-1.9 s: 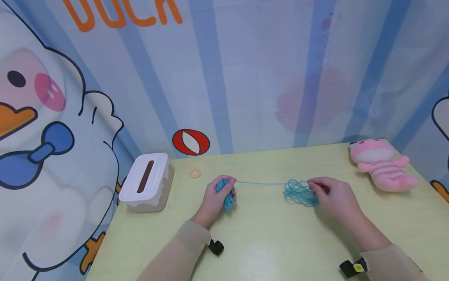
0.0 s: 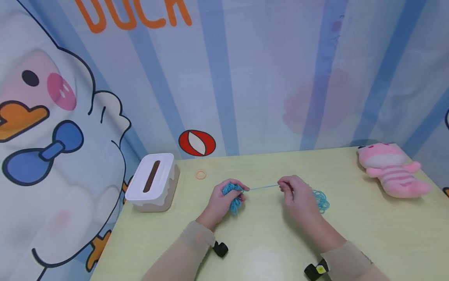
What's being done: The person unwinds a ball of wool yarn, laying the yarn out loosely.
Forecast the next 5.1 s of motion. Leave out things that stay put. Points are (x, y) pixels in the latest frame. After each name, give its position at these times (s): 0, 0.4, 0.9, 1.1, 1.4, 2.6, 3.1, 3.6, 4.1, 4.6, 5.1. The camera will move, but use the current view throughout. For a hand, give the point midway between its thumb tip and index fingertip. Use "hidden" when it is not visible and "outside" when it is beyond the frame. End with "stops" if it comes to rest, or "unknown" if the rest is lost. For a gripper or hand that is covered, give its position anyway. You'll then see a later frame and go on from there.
loose pile of blue yarn: (317, 201) (301, 196) (309, 198) (309, 198) (307, 198) (311, 198) (298, 199) (305, 197) stops
right hand: (276, 180) (298, 180) (315, 185) (317, 189) (311, 188) (257, 191) (283, 182) (303, 182) (315, 188) (276, 178) (243, 184)

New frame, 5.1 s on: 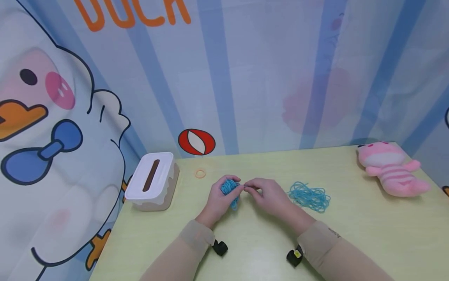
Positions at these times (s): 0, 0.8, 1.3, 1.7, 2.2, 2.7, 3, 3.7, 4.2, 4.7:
loose pile of blue yarn: (309, 197) (300, 196) (308, 197) (309, 197) (315, 197) (315, 197) (315, 197) (307, 196) (309, 197) (305, 194)
right hand: (242, 183) (288, 177) (311, 182) (313, 185) (267, 178) (247, 186) (262, 182) (303, 180) (315, 189) (278, 175)

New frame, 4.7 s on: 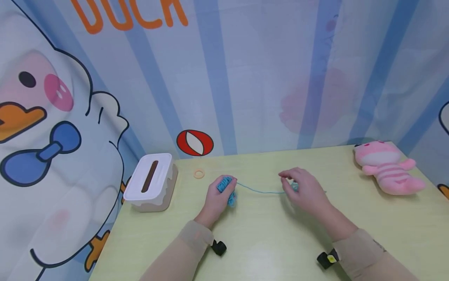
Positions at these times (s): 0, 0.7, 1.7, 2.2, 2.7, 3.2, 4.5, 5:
loose pile of blue yarn: (298, 190) (298, 190) (299, 195) (306, 196) (303, 195) (294, 179) (306, 179) (295, 177)
right hand: (276, 175) (242, 183) (295, 177) (311, 186) (297, 194) (290, 181) (266, 169) (298, 166)

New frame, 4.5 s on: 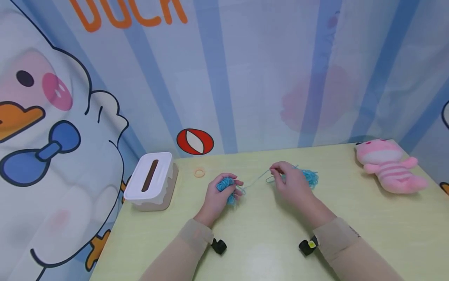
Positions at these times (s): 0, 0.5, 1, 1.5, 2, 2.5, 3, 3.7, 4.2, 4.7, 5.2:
loose pile of blue yarn: (307, 178) (295, 176) (296, 176) (300, 177) (300, 177) (292, 177) (299, 177) (303, 179) (303, 179) (303, 179) (296, 179)
right hand: (267, 168) (299, 165) (302, 168) (247, 178) (254, 179) (290, 172) (309, 177) (265, 177) (243, 185) (271, 172) (297, 168)

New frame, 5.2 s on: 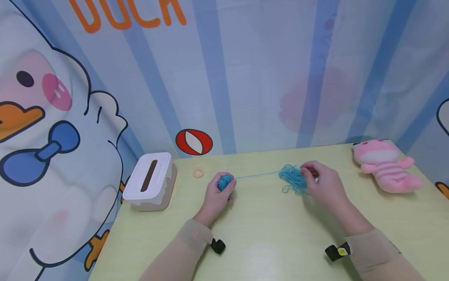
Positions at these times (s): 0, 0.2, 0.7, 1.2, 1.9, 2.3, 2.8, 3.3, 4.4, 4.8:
right hand: (295, 168) (301, 170) (312, 181) (251, 176) (270, 171) (291, 172) (309, 179) (278, 174) (257, 170) (275, 169)

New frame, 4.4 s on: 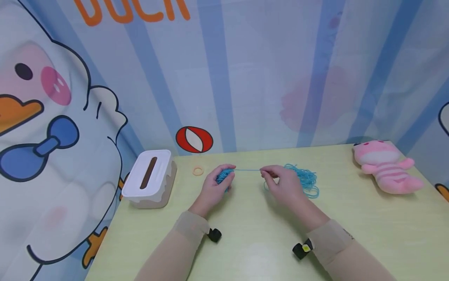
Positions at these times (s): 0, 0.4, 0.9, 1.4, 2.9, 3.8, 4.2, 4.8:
loose pile of blue yarn: (304, 180) (291, 180) (296, 180) (297, 180) (305, 179) (300, 182) stops
left hand: (233, 168) (228, 166) (224, 164) (229, 165) (229, 165) (225, 164) (226, 165) (228, 167)
right hand: (258, 169) (276, 169) (299, 172) (304, 177) (265, 173) (307, 175) (301, 179) (246, 176)

